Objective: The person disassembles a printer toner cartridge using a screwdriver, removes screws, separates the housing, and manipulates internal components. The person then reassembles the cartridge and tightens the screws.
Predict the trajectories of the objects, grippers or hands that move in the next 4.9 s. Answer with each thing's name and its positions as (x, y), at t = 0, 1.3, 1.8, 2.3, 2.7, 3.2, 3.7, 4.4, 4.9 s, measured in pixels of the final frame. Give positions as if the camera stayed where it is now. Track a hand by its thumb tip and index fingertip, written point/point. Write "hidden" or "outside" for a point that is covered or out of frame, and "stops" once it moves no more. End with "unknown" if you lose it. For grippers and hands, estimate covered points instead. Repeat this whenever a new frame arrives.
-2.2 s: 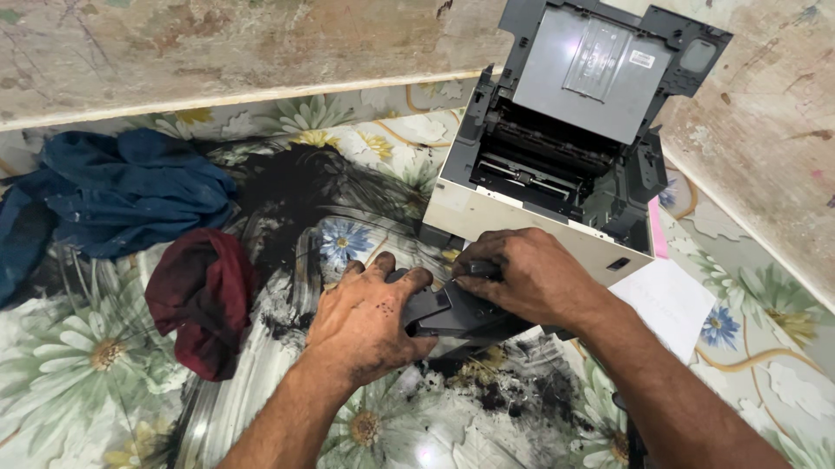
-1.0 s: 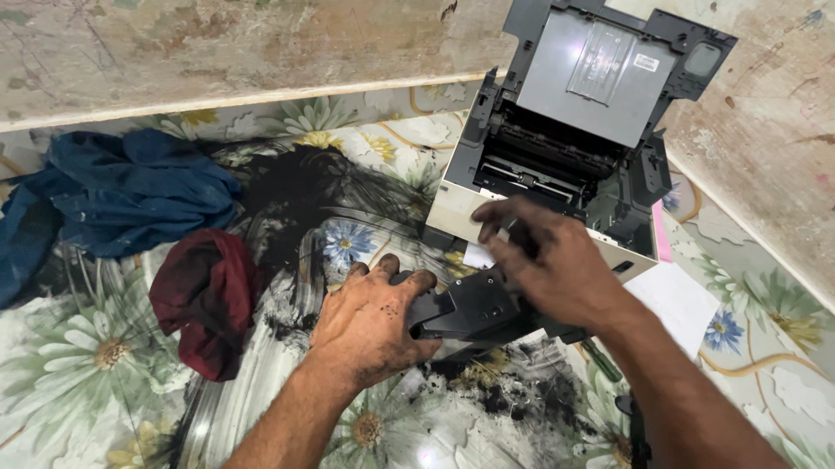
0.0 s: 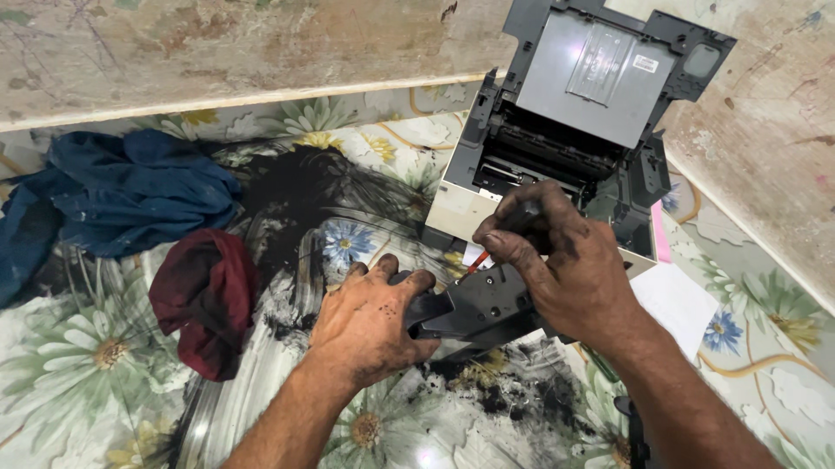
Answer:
screwdriver with black handle and red shaft: (504, 237) (499, 240) (499, 237) (495, 230) stops
right hand: (491, 235)/(505, 215) (486, 239)/(500, 206) (490, 232)/(506, 201) (493, 229)/(490, 183) (485, 230)/(476, 193) (483, 218)/(489, 185) (477, 226)/(479, 198) (465, 225)/(486, 184) (486, 212)/(500, 186)

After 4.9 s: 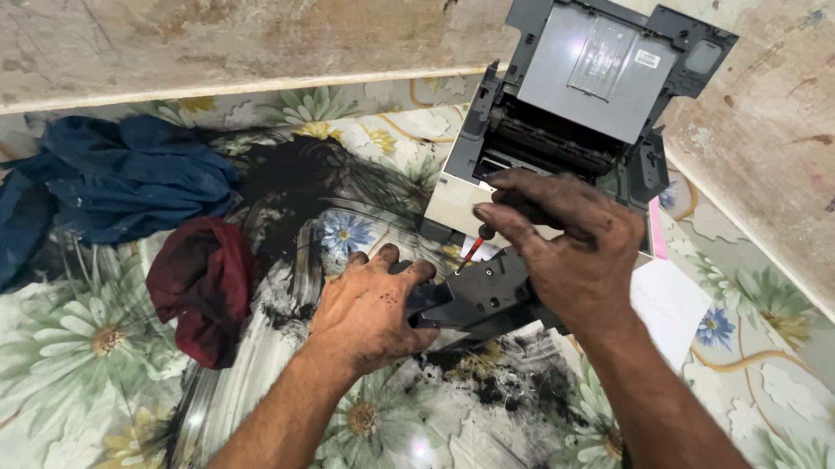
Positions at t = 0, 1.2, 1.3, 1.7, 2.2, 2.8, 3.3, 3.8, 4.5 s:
black toner cartridge: (483, 294) (484, 294) (483, 295) (481, 295) (481, 297) (475, 300) (481, 304) (467, 305) (466, 327)
screwdriver with black handle and red shaft: (492, 227) (492, 229) (492, 230) (497, 229) (496, 231) (482, 236) (562, 220) (577, 308) (562, 388)
left hand: (430, 341)/(430, 276) (430, 337)/(431, 276) (429, 343)/(432, 274) (430, 342)/(432, 270) (426, 347)/(430, 276) (429, 346)/(427, 277) (437, 354)/(415, 273) (468, 380)/(436, 296) (476, 395)/(467, 365)
right hand: (487, 211)/(502, 184) (496, 221)/(496, 180) (492, 220)/(498, 184) (522, 205)/(519, 179) (500, 218)/(517, 186) (468, 239)/(498, 201) (550, 210)/(552, 188) (528, 302)/(540, 290) (518, 371)/(538, 376)

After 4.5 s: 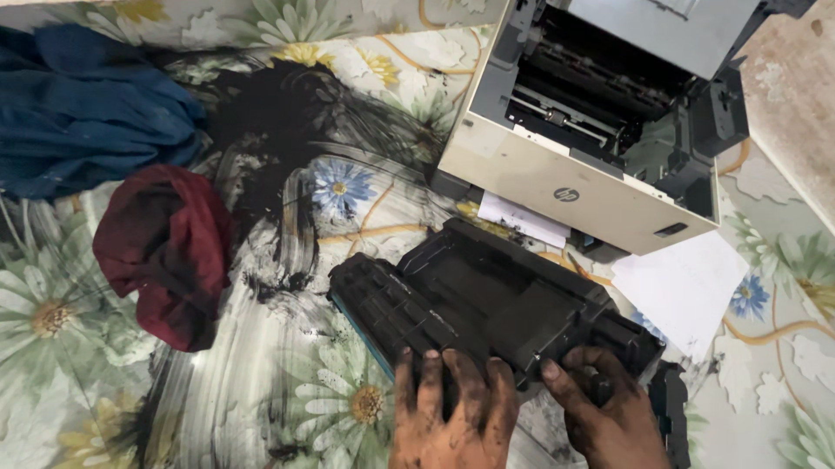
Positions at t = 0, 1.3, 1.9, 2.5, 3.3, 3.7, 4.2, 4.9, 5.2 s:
black toner cartridge: (489, 310) (490, 314) (490, 310) (486, 304) (493, 298) (504, 295) (503, 296) (504, 301) (507, 291)
screwdriver with black handle and red shaft: (598, 384) (597, 390) (599, 384) (675, 316) (631, 329) (667, 285) (671, 288) (670, 313) (676, 313)
left hand: (504, 399)/(495, 363) (513, 414)/(501, 378) (495, 393)/(490, 355) (478, 396)/(482, 342) (460, 379)/(455, 287) (452, 371)/(443, 280) (438, 364)/(429, 265) (436, 352)/(422, 241) (433, 343)/(397, 235)
right hand: (547, 363)/(566, 365) (550, 367)/(573, 372) (551, 370)/(549, 344) (563, 378)/(532, 327) (585, 314)/(583, 293) (618, 276)/(627, 250) (605, 272)/(616, 276) (614, 293)/(612, 287) (637, 289)/(610, 269)

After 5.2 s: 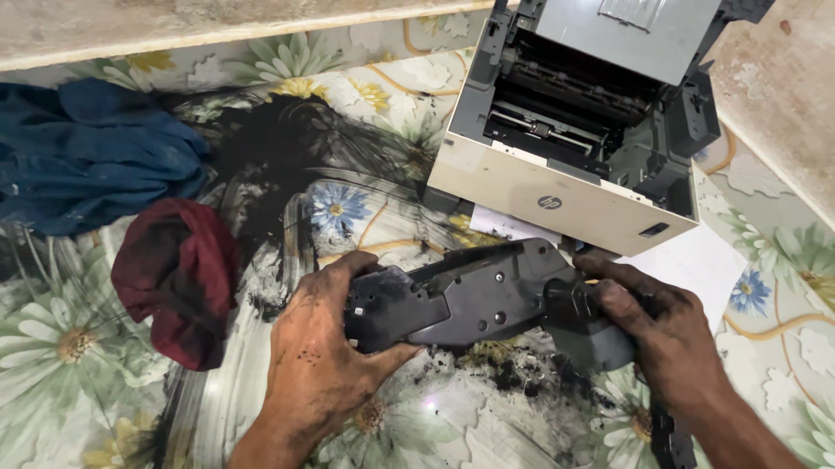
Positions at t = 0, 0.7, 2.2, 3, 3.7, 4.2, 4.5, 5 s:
screwdriver with black handle and red shaft: (645, 310) (614, 355) hidden hidden hidden hidden hidden hidden
left hand: (411, 354)/(370, 254) (419, 340)/(383, 240) (458, 353)/(431, 265) (400, 353)/(361, 251) (394, 355)/(364, 254) (397, 345)/(366, 241) (397, 352)/(368, 243) (378, 348)/(359, 241)
right hand: (603, 289)/(584, 271) (617, 268)/(580, 264) (620, 300)/(563, 269) (603, 294)/(562, 287) (609, 298)/(561, 290) (611, 295)/(564, 282) (614, 297)/(566, 281) (610, 291)/(565, 282)

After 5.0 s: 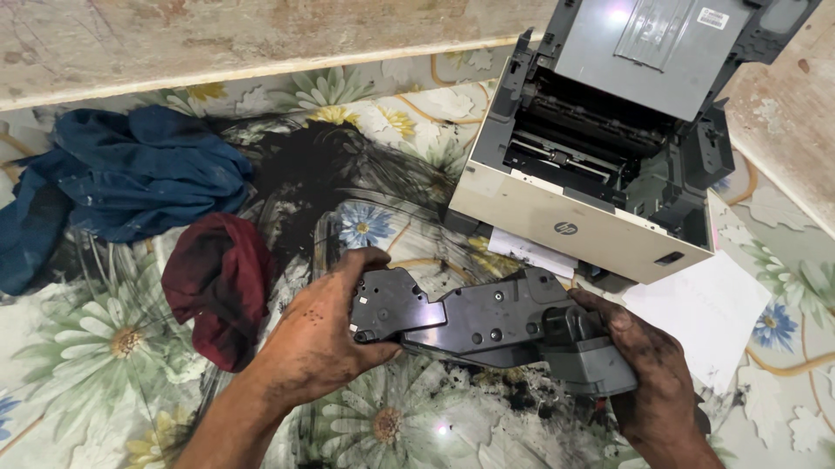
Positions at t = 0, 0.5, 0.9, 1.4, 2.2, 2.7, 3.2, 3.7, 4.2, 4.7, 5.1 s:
black toner cartridge: (488, 317) (486, 319) (486, 316) (490, 313) (499, 303) (499, 303) (494, 301) (480, 301) (483, 296) (485, 302) (495, 301)
screwdriver with black handle and red shaft: hidden (605, 400) (602, 400) (590, 386) (576, 369) (540, 390) (536, 397) (512, 410) (541, 422) (521, 426) (521, 426)
left hand: (398, 352)/(385, 254) (407, 362)/(371, 266) (404, 354)/(379, 264) (414, 346)/(376, 254) (429, 335)/(372, 244) (424, 342)/(363, 239) (420, 332)/(372, 255) (409, 336)/(363, 264) (415, 326)/(367, 262) (416, 334)/(371, 261) (421, 335)/(378, 259)
right hand: (619, 311)/(578, 302) (622, 313)/(580, 301) (619, 310)/(576, 300) (655, 301)/(622, 290) (560, 370)/(565, 367) (530, 396)/(533, 379) (522, 401)/(524, 389) (515, 412)/(511, 397) (487, 424)/(490, 407) (484, 427)/(487, 409) (493, 427)/(492, 411)

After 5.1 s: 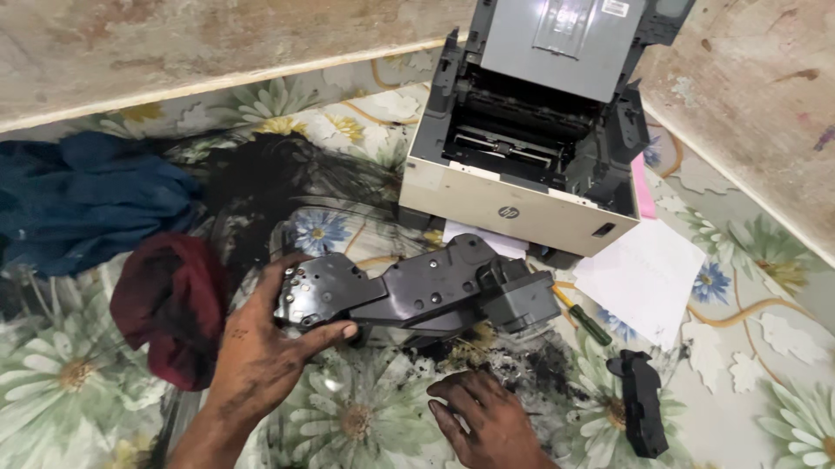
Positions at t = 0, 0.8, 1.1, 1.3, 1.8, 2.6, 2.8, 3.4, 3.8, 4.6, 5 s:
black toner cartridge: (421, 289) (372, 303) (426, 291) (428, 284) (423, 279) (432, 281) (425, 281) (417, 289) (420, 284) (408, 281) (394, 283)
screwdriver with black handle and red shaft: (485, 412) (485, 412) (485, 412) (485, 412) (485, 412) (485, 412) (485, 412) hidden hidden (422, 207) (390, 204)
left hand: (353, 329)/(307, 261) (339, 337)/(298, 266) (334, 344)/(292, 274) (339, 343)/(287, 274) (345, 343)/(298, 277) (348, 342)/(298, 276) (349, 343)/(301, 275) (344, 342)/(297, 275) (343, 341)/(298, 274) (340, 335)/(295, 265) (337, 337)/(297, 268)
right hand: (438, 411)/(437, 396) (371, 339)/(360, 276) (313, 322)/(311, 267) (288, 299)/(291, 258) (294, 287)/(305, 268) (306, 295)/(311, 267) (355, 334)/(360, 322) (455, 423)/(444, 396) (454, 394)/(440, 366) (328, 209)/(338, 126) (300, 209)/(290, 134)

